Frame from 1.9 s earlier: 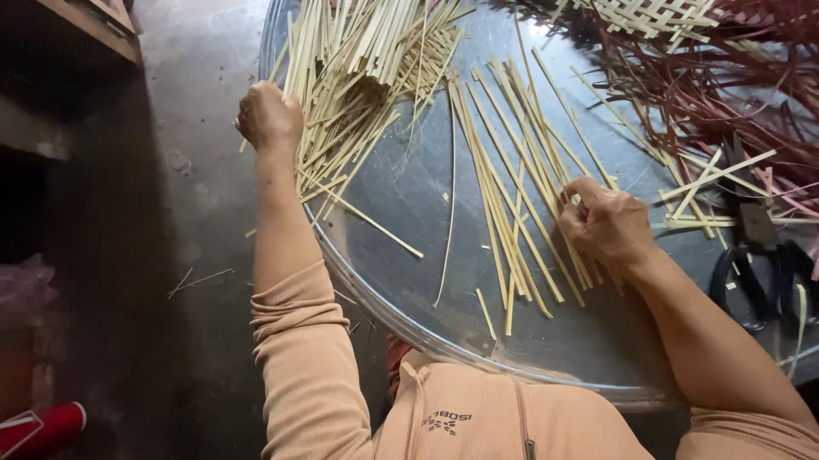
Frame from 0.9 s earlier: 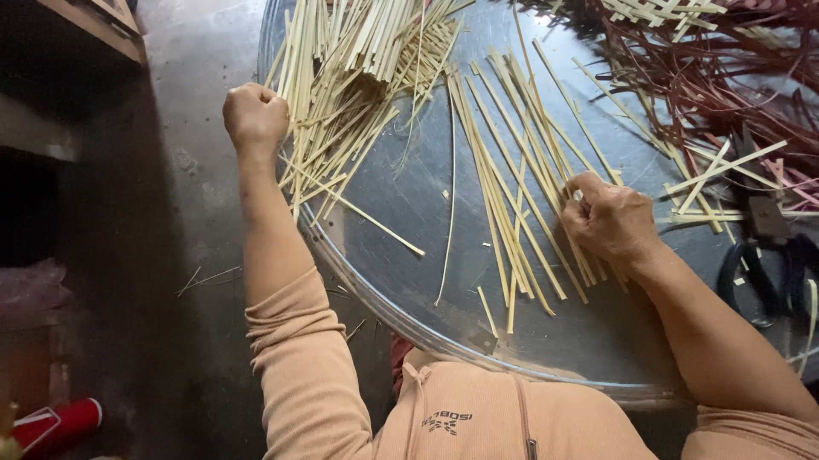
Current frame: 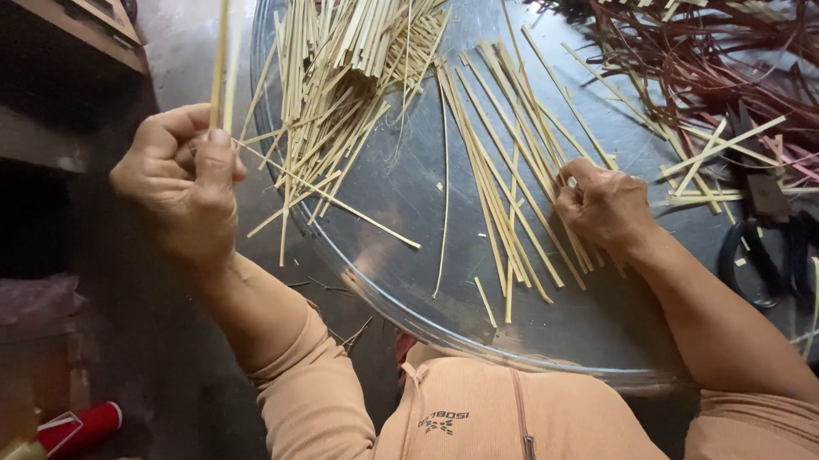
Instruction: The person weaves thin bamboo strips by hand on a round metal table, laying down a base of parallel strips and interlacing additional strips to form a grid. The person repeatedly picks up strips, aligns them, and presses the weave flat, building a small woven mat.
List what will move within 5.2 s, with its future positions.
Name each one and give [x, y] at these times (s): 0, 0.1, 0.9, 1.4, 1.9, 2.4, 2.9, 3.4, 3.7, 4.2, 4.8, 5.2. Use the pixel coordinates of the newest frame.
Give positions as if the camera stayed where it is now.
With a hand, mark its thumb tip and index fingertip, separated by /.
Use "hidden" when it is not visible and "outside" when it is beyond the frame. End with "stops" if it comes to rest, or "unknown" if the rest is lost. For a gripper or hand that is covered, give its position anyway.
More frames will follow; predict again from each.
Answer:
bundle of bamboo strips: [514, 172] [514, 172] [514, 172] [514, 172] [514, 172] [514, 172] [514, 172] [514, 172] [514, 172] [514, 172] [529, 174] [517, 155]
pair of bamboo strips: [224, 51] [233, 51] [567, 165] [518, 188] [527, 199] [512, 214] [467, 140] [452, 147] [445, 152] [424, 178] hidden hidden
left hand: [217, 130]/[217, 114] [237, 131]/[234, 122] [443, 261]/[445, 251] [425, 248]/[429, 236] [454, 276]/[461, 257] [494, 276]/[499, 257] [503, 279]/[496, 269] [625, 328]/[640, 321] [631, 334]/[638, 327] [715, 364]/[692, 367] [510, 234]/[493, 184] [506, 195]/[493, 162]
right hand: [573, 190]/[568, 178] [571, 189]/[565, 180] [571, 178]/[563, 145] [566, 177]/[557, 159] [570, 172]/[564, 159] [527, 174]/[523, 181] [467, 147]/[480, 143] [454, 156]/[469, 152] [443, 167]/[461, 160] [439, 183]/[441, 182] [584, 171]/[590, 152] [501, 227]/[511, 165]

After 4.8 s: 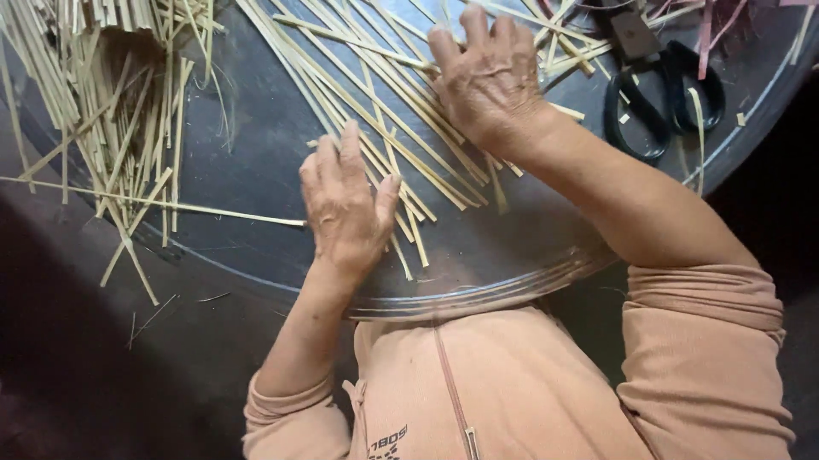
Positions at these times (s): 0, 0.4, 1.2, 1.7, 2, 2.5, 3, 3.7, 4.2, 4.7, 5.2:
bundle of bamboo strips: [384, 96] [363, 77] [323, 104] [297, 69] [323, 79] [356, 78] [367, 78] [377, 71] [385, 71] [393, 81] [342, 77]
thin bamboo strip: hidden hidden [398, 74] [434, 76] [424, 71] [413, 77] [410, 73] [427, 52] [417, 52] [422, 63] [396, 91]
thin bamboo strip: hidden hidden hidden hidden hidden hidden [394, 70] [407, 63] [417, 70] [424, 87] [401, 106]
left hand: [393, 174]/[347, 124] [369, 131]/[341, 94] [318, 58]/[321, 48] [343, 94]/[335, 75] [351, 56]/[335, 33] [398, 88]/[378, 66] [412, 98]/[389, 80] [414, 97]/[402, 81] [427, 101]/[410, 82] [430, 107]/[411, 86] [389, 80]/[363, 63]
right hand: [447, 71]/[445, 45] [385, 167]/[360, 92] [403, 104]/[398, 114] [451, 87]/[428, 63] [420, 87]/[414, 64] [424, 114]/[409, 81] [420, 115]/[402, 86] [433, 95]/[419, 58] [430, 92]/[413, 61] [424, 90]/[413, 62] [425, 132]/[412, 116]

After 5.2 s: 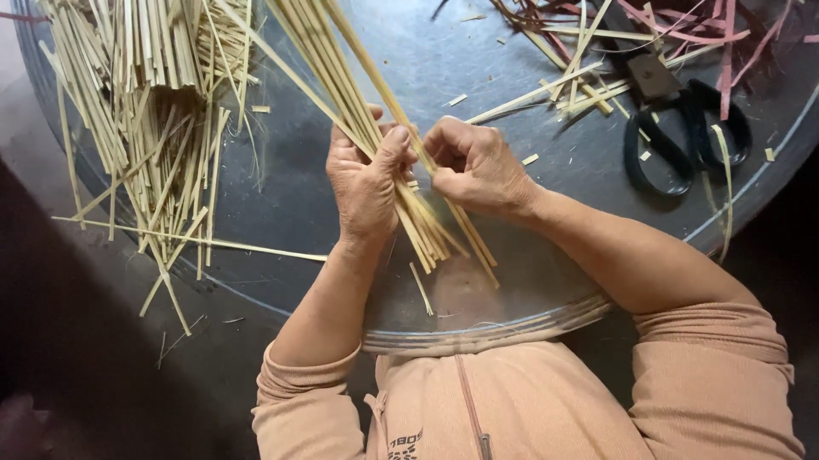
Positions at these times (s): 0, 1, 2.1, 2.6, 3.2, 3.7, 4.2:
bundle of bamboo strips: [362, 128] [360, 135] [299, 142] stops
thin bamboo strip: [412, 134] [413, 148] [421, 148] [425, 147] [424, 145] [434, 142] [432, 141]
thin bamboo strip: [417, 148] [415, 161] [419, 158] [419, 155] [423, 155] [436, 149] [435, 146]
thin bamboo strip: hidden hidden hidden [257, 111] [243, 146] [240, 157] [241, 158]
left hand: [405, 127]/[381, 111] [394, 134]/[377, 111] [305, 131]/[289, 128] [279, 127]/[274, 137] [250, 123]/[242, 114] [236, 155]/[215, 157] [308, 147]/[296, 160]
right hand: [440, 171]/[427, 157] [434, 173]/[419, 153] [436, 168]/[439, 167] [440, 172]/[436, 161] [430, 161]/[451, 163] stops

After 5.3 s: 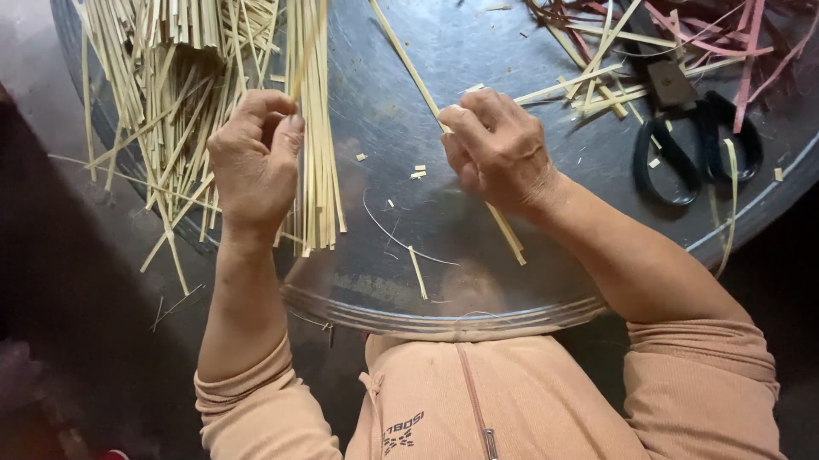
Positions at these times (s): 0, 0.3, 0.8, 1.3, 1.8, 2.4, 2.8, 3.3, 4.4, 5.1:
thin bamboo strip: [447, 135] [449, 136] [449, 136] [440, 142] [448, 142] [444, 143] [436, 142] [430, 137] stops
thin bamboo strip: [299, 83] [344, 136] [513, 44] [475, 75] [469, 52] [427, 13] [408, 26] [414, 27] [408, 32] [432, 108]
left hand: [291, 115]/[299, 110] [331, 151]/[341, 154] [349, 90]/[328, 50] [471, 181]/[453, 163] [471, 188]/[464, 167] [462, 183]/[448, 169] [467, 186]/[447, 147] [463, 187]/[442, 148] [446, 186]/[444, 141] [447, 188]/[441, 143]
right hand: [451, 126]/[444, 123] [444, 129]/[423, 130] [526, 49]/[518, 51] [498, 92]/[485, 71] [466, 66]/[465, 41] outside/[455, 4] outside [402, 25]/[428, 3] outside/[409, 2] [494, 105]/[479, 112]

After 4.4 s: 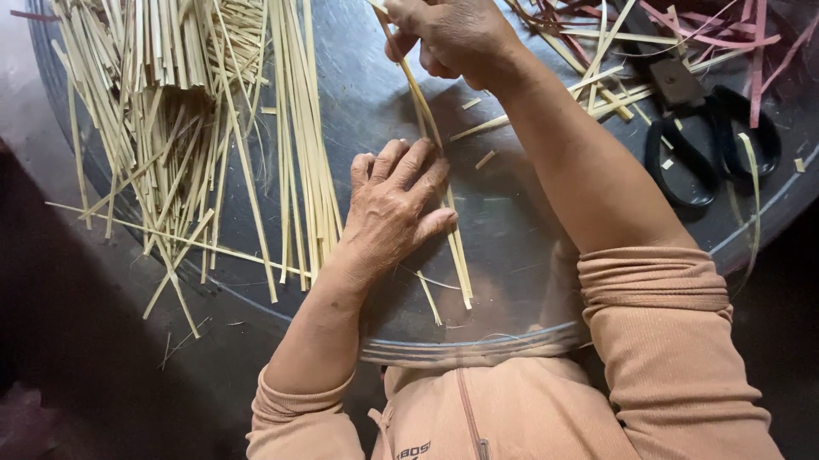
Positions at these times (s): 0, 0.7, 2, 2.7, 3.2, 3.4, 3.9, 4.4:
thin bamboo strip: [399, 54] [431, 127] [436, 148] stops
thin bamboo strip: hidden hidden hidden hidden hidden hidden [277, 77] [359, 78]
left hand: [452, 207]/[446, 162] [453, 209]/[443, 164] [451, 211]/[436, 162] [453, 208]/[440, 160] [449, 210]/[428, 174] [447, 210]/[421, 188] [453, 213]/[428, 169] [453, 214]/[435, 165]
right hand: [392, 7]/[399, 24] [494, 120]/[479, 127] [476, 164]/[458, 146] [493, 131]/[487, 136] [330, 82]/[323, 80] [311, 70]/[298, 70] [305, 43]/[290, 46] outside

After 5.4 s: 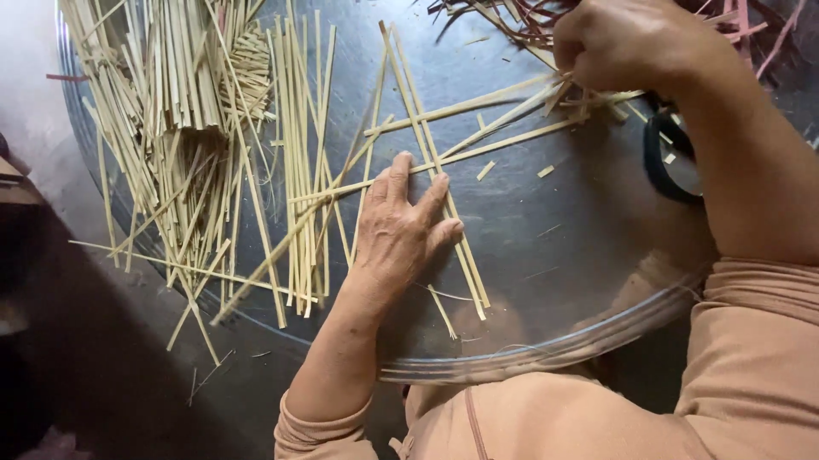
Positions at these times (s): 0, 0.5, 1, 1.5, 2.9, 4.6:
thin bamboo strip: [512, 89] [465, 137] [466, 146] [452, 150] [439, 157] [439, 157]
thin bamboo strip: [301, 224] [301, 224] [301, 224] [301, 224] [251, 269] [287, 145]
left hand: [458, 223]/[443, 174] [458, 222]/[443, 176] [457, 221]/[442, 177] [455, 218]/[441, 175] [446, 227]/[430, 183] [455, 217]/[439, 175]
right hand: [590, 69]/[572, 77] [512, 115]/[485, 136] [500, 129]/[481, 143] [496, 126]/[482, 143] [261, 240]/[269, 240] [409, 7]/[375, 2]

